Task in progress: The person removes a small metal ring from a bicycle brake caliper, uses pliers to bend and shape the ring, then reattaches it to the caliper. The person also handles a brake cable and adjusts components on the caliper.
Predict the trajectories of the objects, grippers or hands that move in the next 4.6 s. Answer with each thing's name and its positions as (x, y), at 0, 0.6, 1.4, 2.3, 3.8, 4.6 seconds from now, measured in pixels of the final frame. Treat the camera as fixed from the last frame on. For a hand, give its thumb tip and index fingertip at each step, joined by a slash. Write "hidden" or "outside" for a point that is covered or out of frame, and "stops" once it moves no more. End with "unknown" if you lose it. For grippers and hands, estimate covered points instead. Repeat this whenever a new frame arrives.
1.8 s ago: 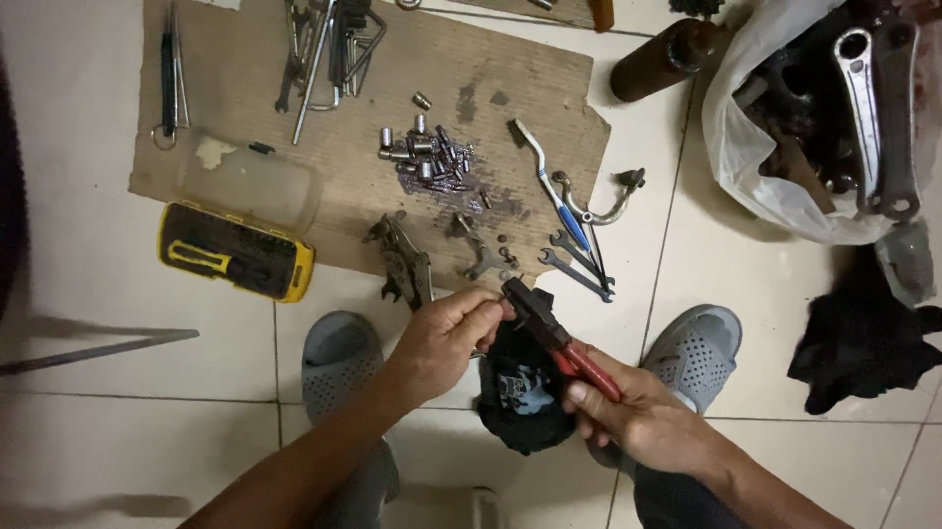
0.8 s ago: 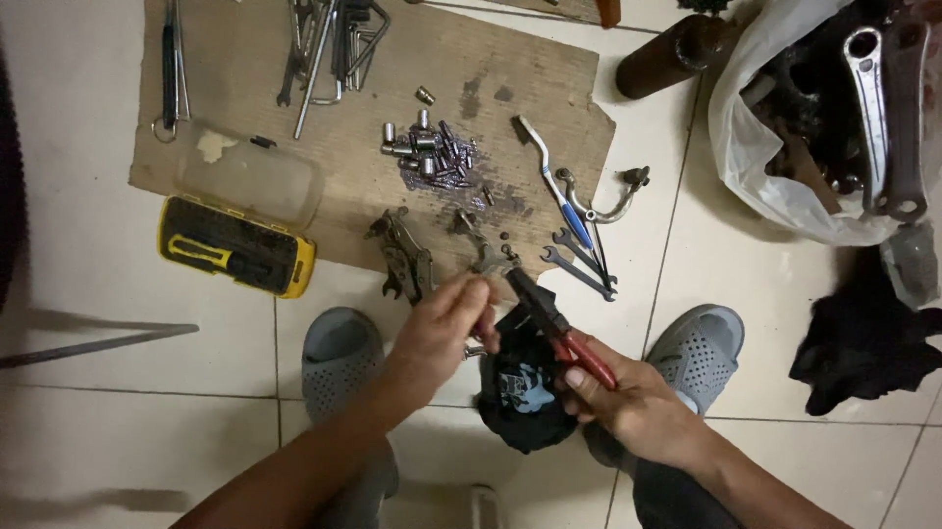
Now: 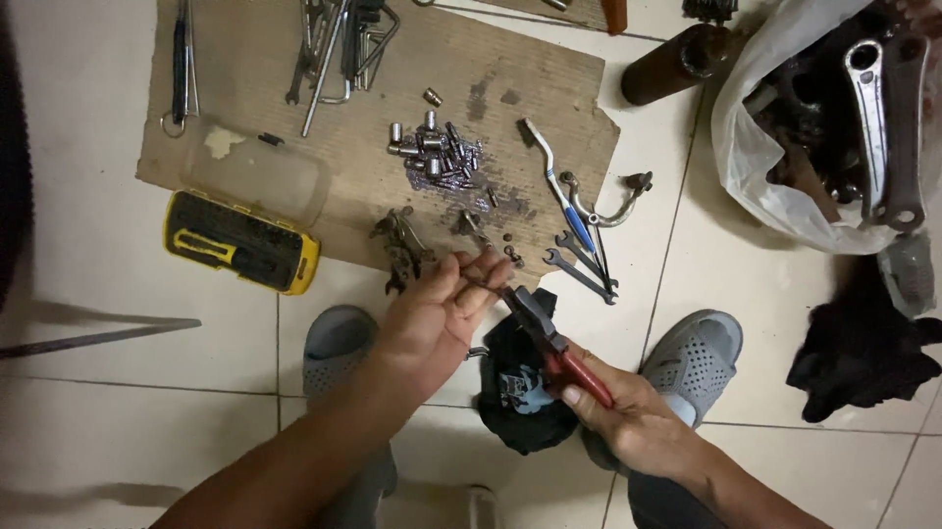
red-handled pliers: (555, 344) (575, 330) (570, 337) (563, 341) (580, 283) (579, 276)
looped wire brake spring: (480, 284) (512, 303) (508, 296) (515, 291) (471, 299) (494, 319)
left hand: (453, 260)/(465, 262) (502, 309)/(510, 302) (508, 308)/(511, 288) (508, 298)/(511, 328) (477, 308)/(490, 308) (480, 289)/(493, 295)
right hand: (567, 394)/(548, 345) (585, 378)/(566, 362) (583, 390)/(560, 354) (574, 380)/(559, 371) (521, 370)/(536, 311) (499, 340)/(498, 312)

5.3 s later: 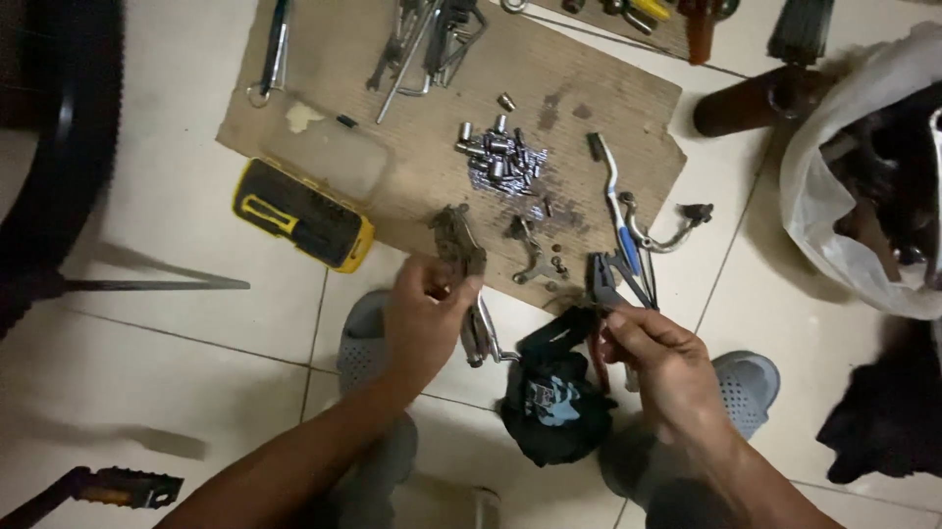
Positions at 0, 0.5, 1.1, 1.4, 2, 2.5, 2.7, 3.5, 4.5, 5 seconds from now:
looped wire brake spring: (592, 313) (567, 318) (573, 331) (655, 356) hidden hidden hidden hidden hidden hidden
metal locking pliers clamping a bolt: (469, 279) (468, 278) (462, 274) (498, 281) outside hidden outside outside outside outside
left hand: (478, 280)/(455, 274) (493, 258)/(435, 235) (501, 280)/(440, 240) (517, 317)/(482, 263) unknown
right hand: (612, 319)/(599, 324) (594, 333)/(584, 338) (603, 340)/(596, 348) (717, 388)/(691, 371) unknown

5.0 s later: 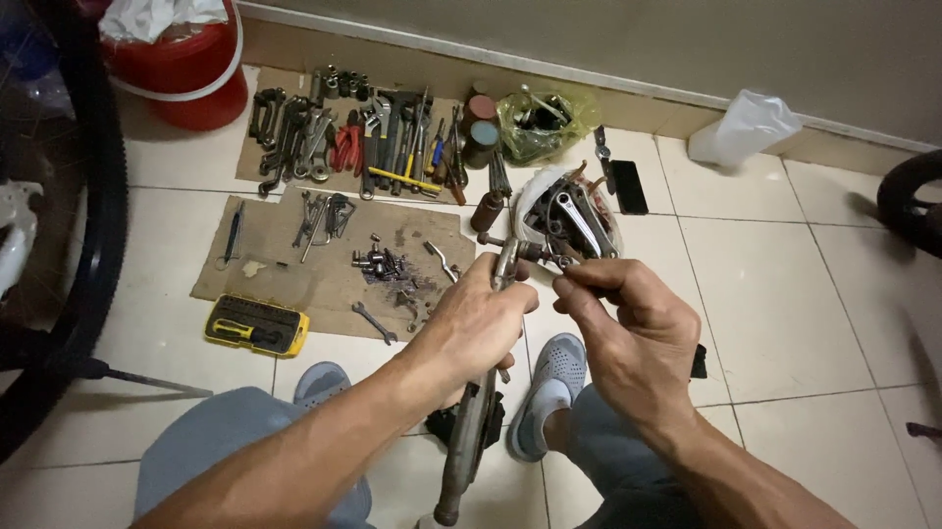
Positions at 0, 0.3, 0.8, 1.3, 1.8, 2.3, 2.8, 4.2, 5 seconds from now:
looped wire brake spring: (561, 262) (558, 260) (554, 257) (547, 257) (550, 246) (552, 242) (543, 247) stops
metal locking pliers clamping a bolt: (483, 360) (487, 357) (498, 360) (506, 352) (508, 342) (502, 343) (508, 355) (515, 369) (513, 375)
left hand: (527, 294)/(521, 280) (529, 282)/(511, 293) (540, 241)/(555, 257) (529, 222)/(552, 264) (533, 240)/(557, 243) (532, 235)/(543, 258) (534, 229)/(540, 272) (529, 236)/(559, 270) (521, 255)/(555, 284)
right hand: (558, 286)/(568, 270) (560, 291)/(565, 275) (546, 282)/(552, 273) (550, 277)/(557, 257) (552, 277)/(548, 267) (533, 282)/(534, 281) (520, 286)/(521, 286) (534, 284)/(543, 255) (524, 290)/(541, 266)

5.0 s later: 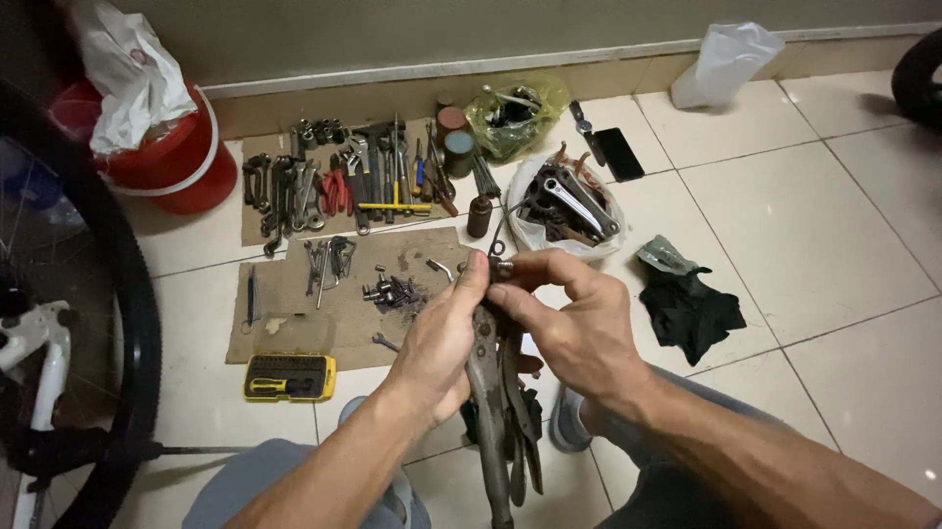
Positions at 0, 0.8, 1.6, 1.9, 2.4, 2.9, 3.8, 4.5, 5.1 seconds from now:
looped wire brake spring: (497, 247) (507, 262) (512, 264) (513, 266) (484, 259) (447, 276) (421, 310) (424, 329) (420, 336)
metal locking pliers clamping a bolt: (493, 375) (489, 383) (482, 393) (483, 394) (450, 386) (428, 357) (432, 365) (426, 385) (421, 375)
left hand: (471, 258)/(517, 277) (498, 265)/(504, 274) (501, 268)/(515, 319) (504, 269)/(521, 314) (481, 264)/(489, 290) (443, 278)/(463, 290) (420, 313)/(434, 325) (418, 336)/(425, 348) (414, 335)/(420, 342)
right hand: (483, 291)/(495, 264) (504, 335)/(502, 229) (514, 327)/(502, 235) (517, 327)/(501, 243) (482, 320)/(469, 234) (454, 295)/(447, 266) (422, 327)/(425, 324) (427, 337)/(430, 338) (430, 351)/(433, 349)

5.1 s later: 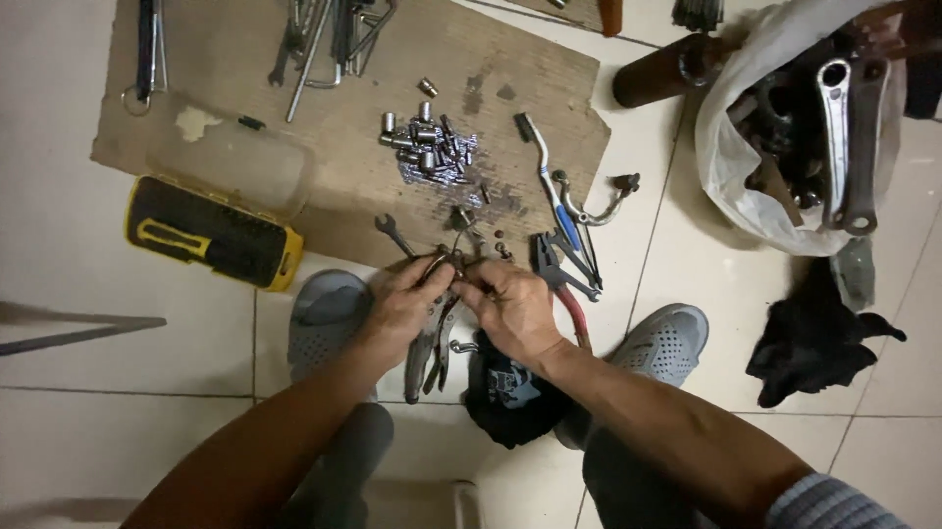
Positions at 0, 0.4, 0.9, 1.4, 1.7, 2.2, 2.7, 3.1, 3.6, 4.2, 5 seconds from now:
right hand: (461, 285)/(467, 282) (464, 285)/(467, 286) (458, 279)/(457, 287) (464, 279)/(460, 280) (462, 279)/(462, 288) (461, 286)/(456, 295) (482, 295)/(486, 287) (510, 279)/(513, 255) (463, 305)/(467, 292) (457, 294)/(461, 299) (460, 286)/(463, 296)

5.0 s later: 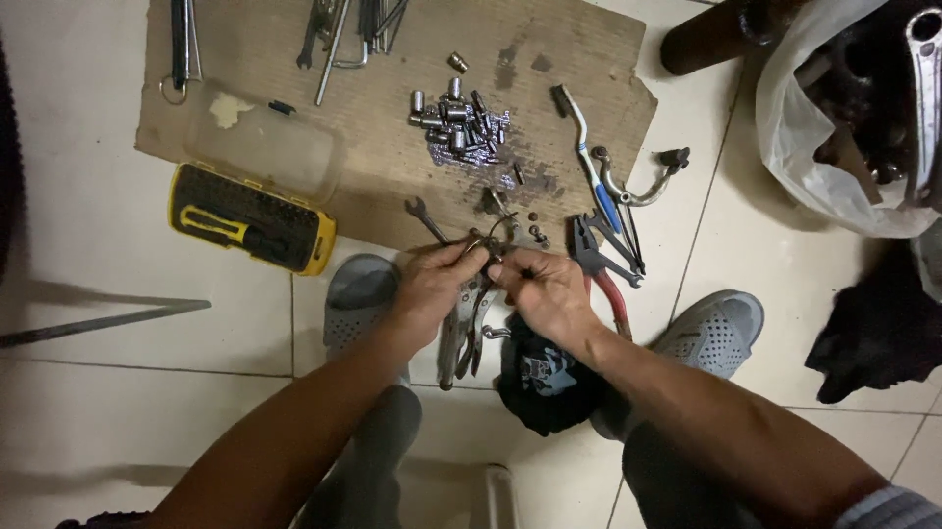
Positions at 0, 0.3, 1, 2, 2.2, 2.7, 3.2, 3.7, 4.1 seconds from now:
Y-shaped brake caliper arm: (517, 232) (517, 232) (516, 231) (534, 246) (522, 262) (491, 250) (491, 250) (489, 262) (480, 267)
left hand: (489, 246)/(481, 243) (488, 240)/(482, 238) (482, 244)/(476, 241) (479, 249)/(460, 246) (478, 250)/(462, 246) (474, 247)/(466, 252) (492, 257)/(482, 254) (490, 258)/(484, 253) (461, 227)/(467, 235)
right hand: (491, 270)/(495, 281) (487, 269)/(486, 274) (509, 271)/(518, 251) (541, 268)/(547, 258) (531, 291)/(535, 281) (471, 303)/(480, 311) (461, 300)/(470, 307) (500, 254)/(480, 222) (496, 255)/(486, 228)

